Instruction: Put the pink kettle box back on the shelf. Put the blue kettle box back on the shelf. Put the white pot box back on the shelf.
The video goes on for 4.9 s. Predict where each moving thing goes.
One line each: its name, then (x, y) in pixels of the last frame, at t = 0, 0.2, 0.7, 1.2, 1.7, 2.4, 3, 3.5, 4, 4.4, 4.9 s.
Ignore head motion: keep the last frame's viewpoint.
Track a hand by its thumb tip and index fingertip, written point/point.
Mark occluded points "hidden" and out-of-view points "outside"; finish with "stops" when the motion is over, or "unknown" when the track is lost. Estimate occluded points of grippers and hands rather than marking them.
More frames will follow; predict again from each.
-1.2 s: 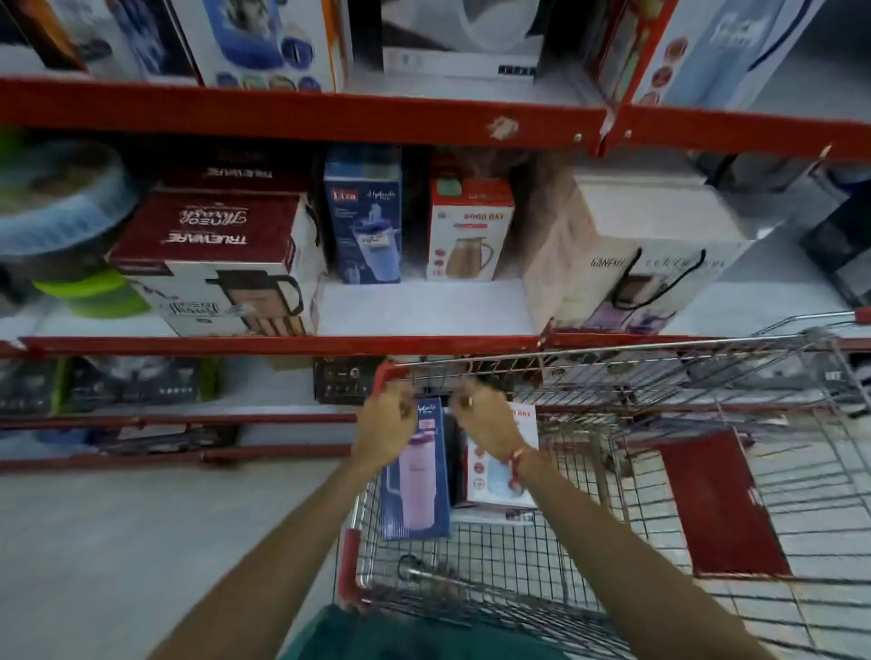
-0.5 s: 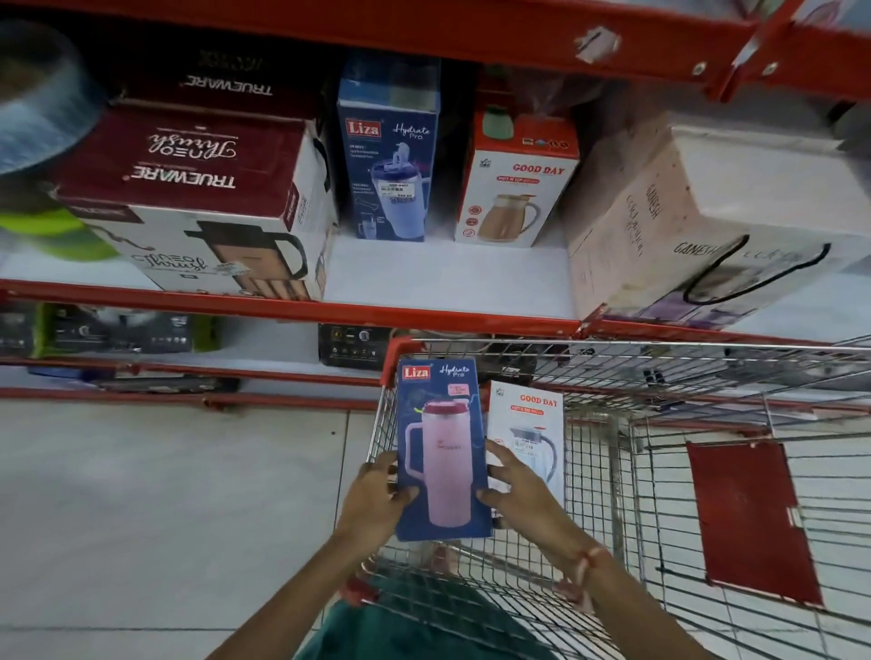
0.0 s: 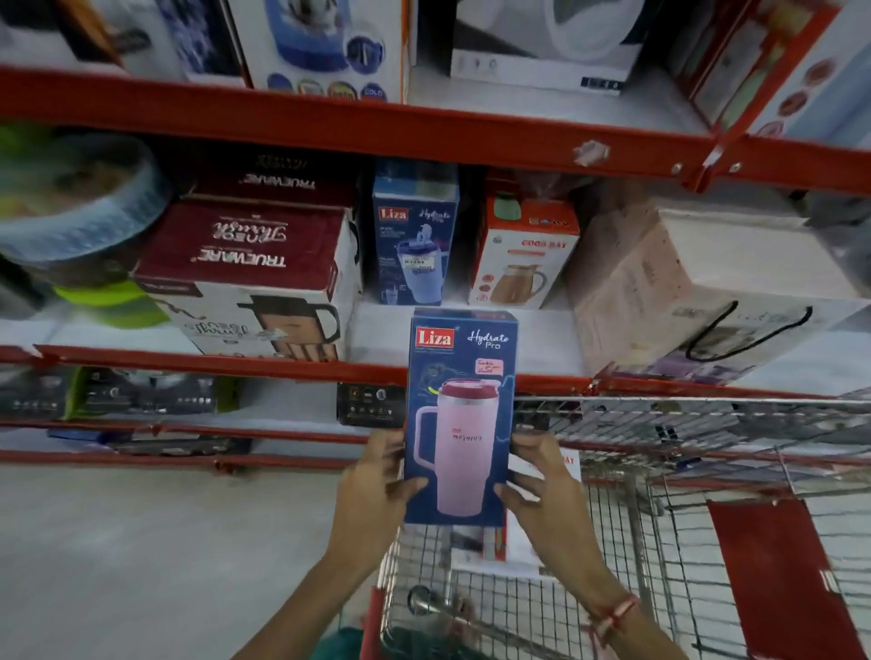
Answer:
blue Liza box with pink kettle picture: (460, 415) (441, 311) (413, 276) stops
white and orange Good Day box with blue kettle picture: (542, 504) (542, 504) (542, 504) (542, 504) (531, 499) (523, 461) (531, 296) stops
Rishabh white casserole pot box: (479, 547) (479, 547) (479, 547) (479, 547) (479, 547) (479, 547) (479, 547) (479, 547) (509, 498) (530, 500) (550, 480)
left hand: (425, 479)/(413, 438) (401, 391)/(387, 357) (380, 340)/(363, 318) (410, 396)/(406, 387) (511, 511)/(503, 502) (485, 524)/(474, 456) (495, 335)/(481, 322) (473, 361)/(466, 345) (466, 526)/(456, 502) (458, 527)/(463, 502) (436, 505)/(443, 476)
right hand: (498, 489)/(504, 442) (461, 393)/(486, 331) (430, 343)/(447, 306) (492, 396)/(499, 377) (552, 519)/(560, 515) (573, 514)/(582, 477) (565, 348)/(573, 336) (569, 383)/(574, 373) (535, 524)/(545, 515) (580, 544)/(588, 515) (625, 521)/(643, 490)

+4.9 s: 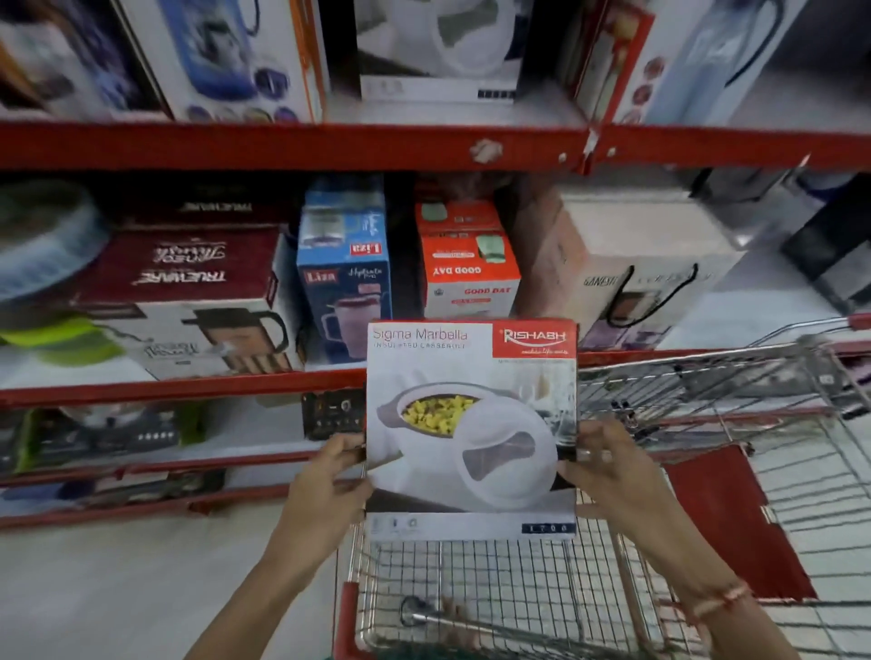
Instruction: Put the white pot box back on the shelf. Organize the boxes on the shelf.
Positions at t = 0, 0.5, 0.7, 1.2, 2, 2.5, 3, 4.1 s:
blue Liza box with pink kettle picture: (346, 283) (346, 283) (346, 283) (346, 283) (349, 277) (339, 283) (345, 260) (345, 260)
Rishabh white casserole pot box: (471, 429) (475, 124) outside outside outside stops
left hand: (380, 475)/(382, 446) (332, 234)/(332, 180) (321, 71)/outside (334, 41)/outside (307, 239)/(304, 241) (287, 248)/(313, 255) (444, 247)/(442, 247) outside
right hand: (553, 465)/(567, 436) (586, 197)/(614, 166) (603, 25)/outside (533, 17)/outside (356, 288)/(385, 219) (361, 297)/(386, 234) (479, 275)/(518, 254) (490, 72)/outside

